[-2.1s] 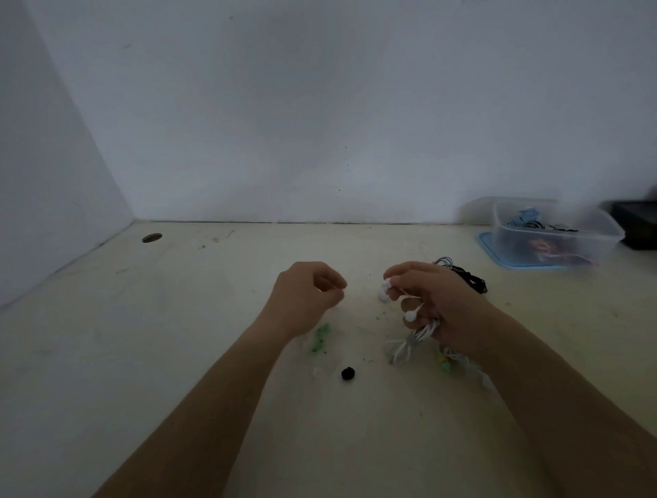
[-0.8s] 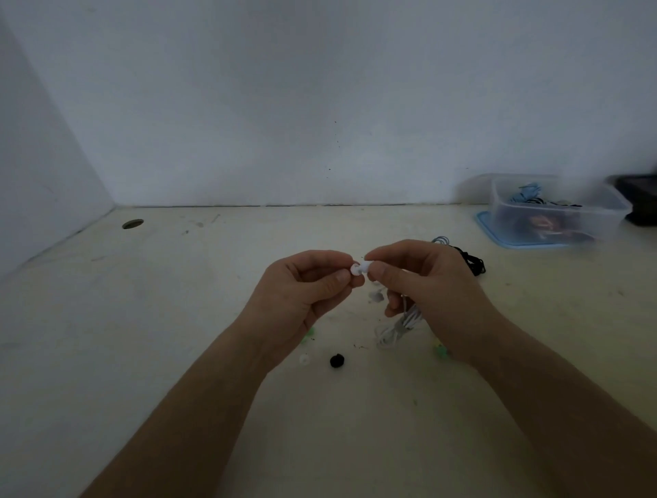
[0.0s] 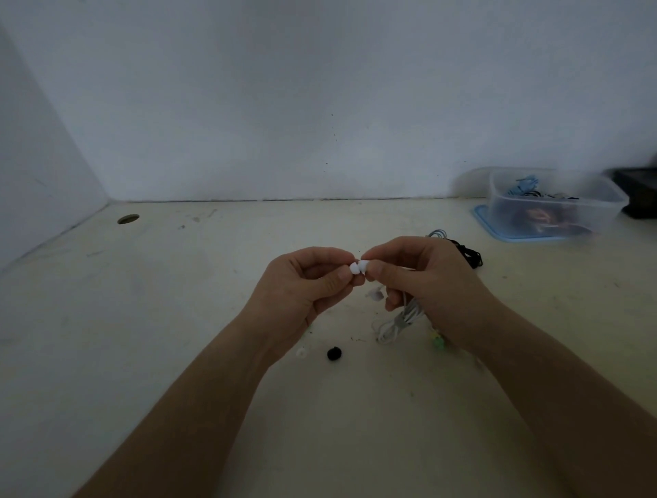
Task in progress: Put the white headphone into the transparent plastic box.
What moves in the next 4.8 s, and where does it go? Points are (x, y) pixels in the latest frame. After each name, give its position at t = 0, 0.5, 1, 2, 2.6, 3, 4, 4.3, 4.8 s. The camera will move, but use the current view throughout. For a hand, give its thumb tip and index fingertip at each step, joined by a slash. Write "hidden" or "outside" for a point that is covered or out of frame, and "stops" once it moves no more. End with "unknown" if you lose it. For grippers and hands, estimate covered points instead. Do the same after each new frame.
white wired earphones: (398, 317) (403, 309) (394, 304) (403, 321) (403, 319) (403, 311) stops
white silicone ear tip: (354, 268) (364, 254) (381, 245) hidden hidden hidden hidden hidden hidden
white silicone ear tip: hidden hidden hidden hidden (342, 257) (355, 256) (355, 255) (357, 257) (358, 260)
left hand: (347, 272)/(354, 258) (351, 271)/(361, 258) (362, 269)/(369, 257) (319, 272)/(327, 271) (343, 264)/(343, 251) (348, 262)/(354, 248) (351, 265)/(359, 249) (350, 266)/(357, 252) (350, 266)/(355, 253)
right hand: (367, 265)/(360, 263) (378, 258)/(363, 253) (385, 253)/(372, 234) (372, 260)/(372, 255) (368, 268)/(363, 261) (375, 259)/(366, 255) stops

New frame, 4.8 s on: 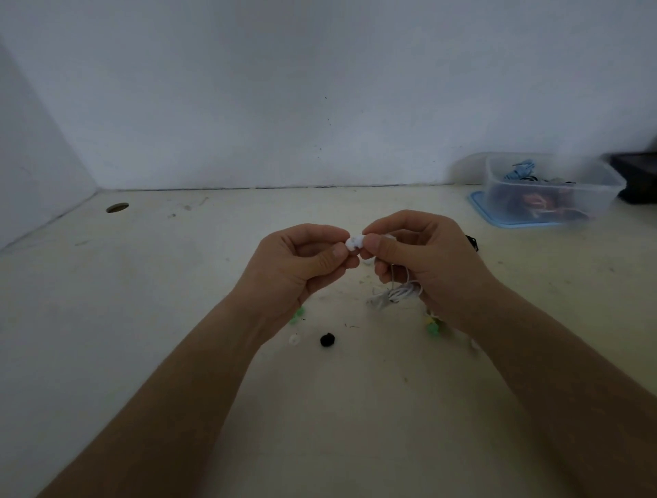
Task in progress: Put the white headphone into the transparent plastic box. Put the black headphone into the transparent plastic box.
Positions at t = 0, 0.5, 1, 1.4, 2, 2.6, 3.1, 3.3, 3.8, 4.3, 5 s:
white wired earphones: (396, 292) (398, 295) (398, 296) (397, 296) (403, 277) (449, 193) (573, 142) (584, 137) (538, 173) stops
black wired earphones: (472, 243) (472, 243) (472, 243) (472, 243) (472, 243) (472, 243) (472, 243) (472, 243) (472, 243) (472, 243) (451, 232)
white silicone ear tip: (351, 244) (353, 252) (355, 251) (357, 251) (382, 207) hidden hidden hidden hidden hidden hidden
left hand: (343, 250)/(349, 237) (351, 259)/(352, 248) (355, 257)/(357, 245) (351, 259)/(353, 246) (398, 306)/(390, 269) (431, 184)/(417, 188) (562, 146)/(550, 135) (575, 132)/(564, 127) (549, 167)/(546, 172) (500, 162)/(499, 169) (429, 246)/(429, 216)
right hand: (366, 242)/(363, 238) (369, 250)/(360, 244) (369, 248)/(359, 243) (369, 252)/(361, 245) (393, 214)/(377, 210) (441, 194)/(428, 189) (567, 132)/(560, 132) (581, 127)/(570, 131) (583, 148)/(582, 164) (575, 140)/(558, 148) (463, 233)/(453, 232)

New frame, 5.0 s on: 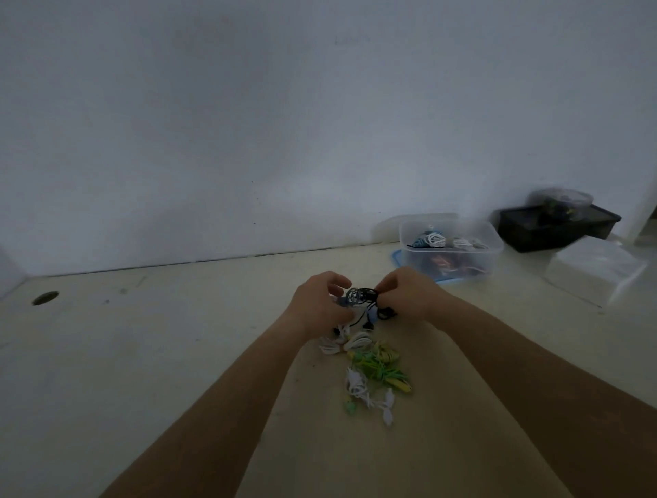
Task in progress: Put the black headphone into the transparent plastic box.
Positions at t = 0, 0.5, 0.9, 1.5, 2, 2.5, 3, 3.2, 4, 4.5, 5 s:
black wired earphones: (368, 302) (366, 261) (353, 248) (334, 390) (320, 397) (310, 390) (309, 374) (308, 372) (312, 375) stops
black silicone ear tip: (249, 436) (249, 436) (249, 436) (249, 436) (249, 436) (251, 433) (264, 367) (267, 387) (251, 373) (260, 368) (262, 367)
left hand: (352, 316)/(350, 286) (345, 306)/(348, 300) (329, 305)/(344, 279) (279, 374)/(275, 345) (250, 397)/(257, 393) (252, 431)/(257, 429) (264, 371)/(267, 360) (265, 386)/(277, 380) (254, 381)/(257, 367) (250, 380)/(258, 356) (253, 381)/(258, 357)
right hand: (380, 300)/(373, 297) (374, 260)/(367, 251) (365, 246)/(356, 239) (287, 352)/(286, 355) (281, 366)/(278, 370) (278, 363)/(274, 365) (285, 345)/(270, 346) (286, 344)/(275, 348) (282, 357)/(276, 353) (281, 357)/(276, 353) (277, 361)/(274, 356)

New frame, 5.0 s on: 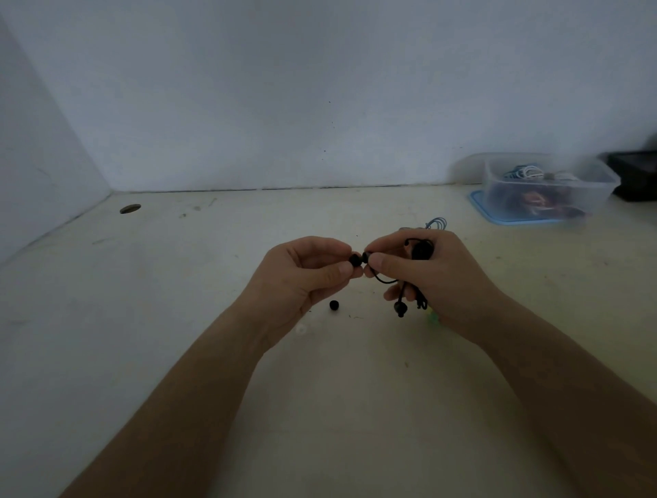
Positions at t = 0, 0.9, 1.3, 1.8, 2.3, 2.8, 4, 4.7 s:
left hand: (348, 271)/(350, 253) (348, 272)/(353, 258) (351, 272)/(355, 260) (349, 272)/(354, 260) (352, 276)/(357, 264) (352, 276)/(359, 264) (356, 270)/(361, 259) (356, 263)/(362, 253)

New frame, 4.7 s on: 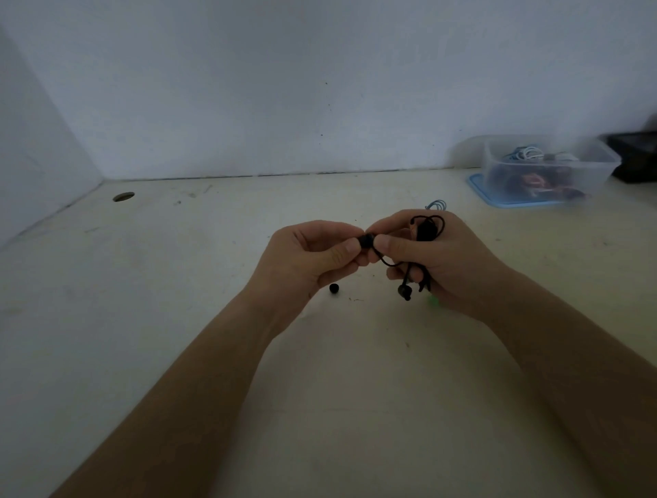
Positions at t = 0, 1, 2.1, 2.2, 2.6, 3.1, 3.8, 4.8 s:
black wired earphones: (420, 251) (421, 251) (417, 252) (416, 252) (394, 272) (363, 298) (390, 291) (383, 289)
black silicone ear tip: (364, 241) (367, 237) (385, 214) (386, 216) hidden hidden hidden hidden
black silicone ear tip: (334, 289) (334, 289) (334, 289) (334, 289) (334, 289) (334, 289) hidden (352, 245)
left hand: (356, 244)/(362, 233) (358, 240)/(363, 232) (387, 268)/(380, 263) (381, 263)/(379, 259) (356, 252)/(356, 247) (361, 259)/(357, 243) (349, 283)/(347, 277) (358, 255)/(349, 227)
right hand: (374, 242)/(367, 236) (375, 240)/(368, 234) (393, 216)/(389, 215) (396, 220)/(396, 215) (392, 238)/(375, 230) (386, 249)/(368, 244) (371, 243)/(368, 251) (369, 243)/(361, 241)

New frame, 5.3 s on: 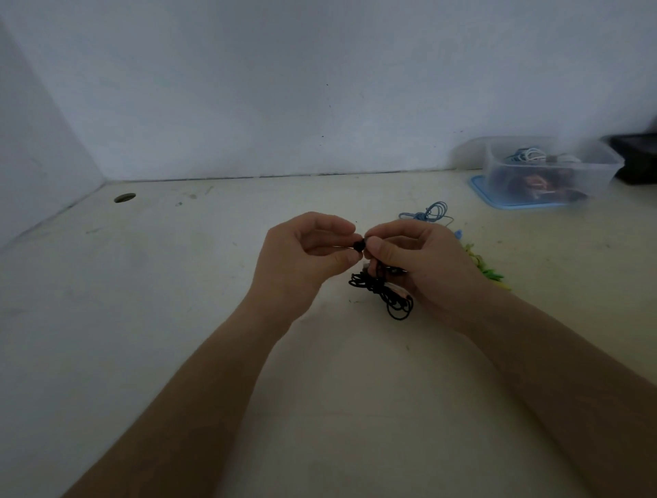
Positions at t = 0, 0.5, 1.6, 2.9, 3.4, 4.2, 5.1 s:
black wired earphones: (384, 290) (385, 291) (390, 293) (389, 295) (387, 289) (422, 231) (573, 139)
left hand: (357, 258)/(351, 233) (355, 254)/(349, 235) (357, 259)/(352, 240) (358, 255)/(355, 239) (366, 246)/(359, 238) (399, 225)/(396, 212) (565, 132)/(557, 128)
right hand: (367, 244)/(365, 240) (368, 249)/(365, 244) (369, 253)/(366, 249) (371, 252)/(368, 248) (373, 240)/(367, 240) (430, 198)/(411, 189) (591, 119)/(585, 131)

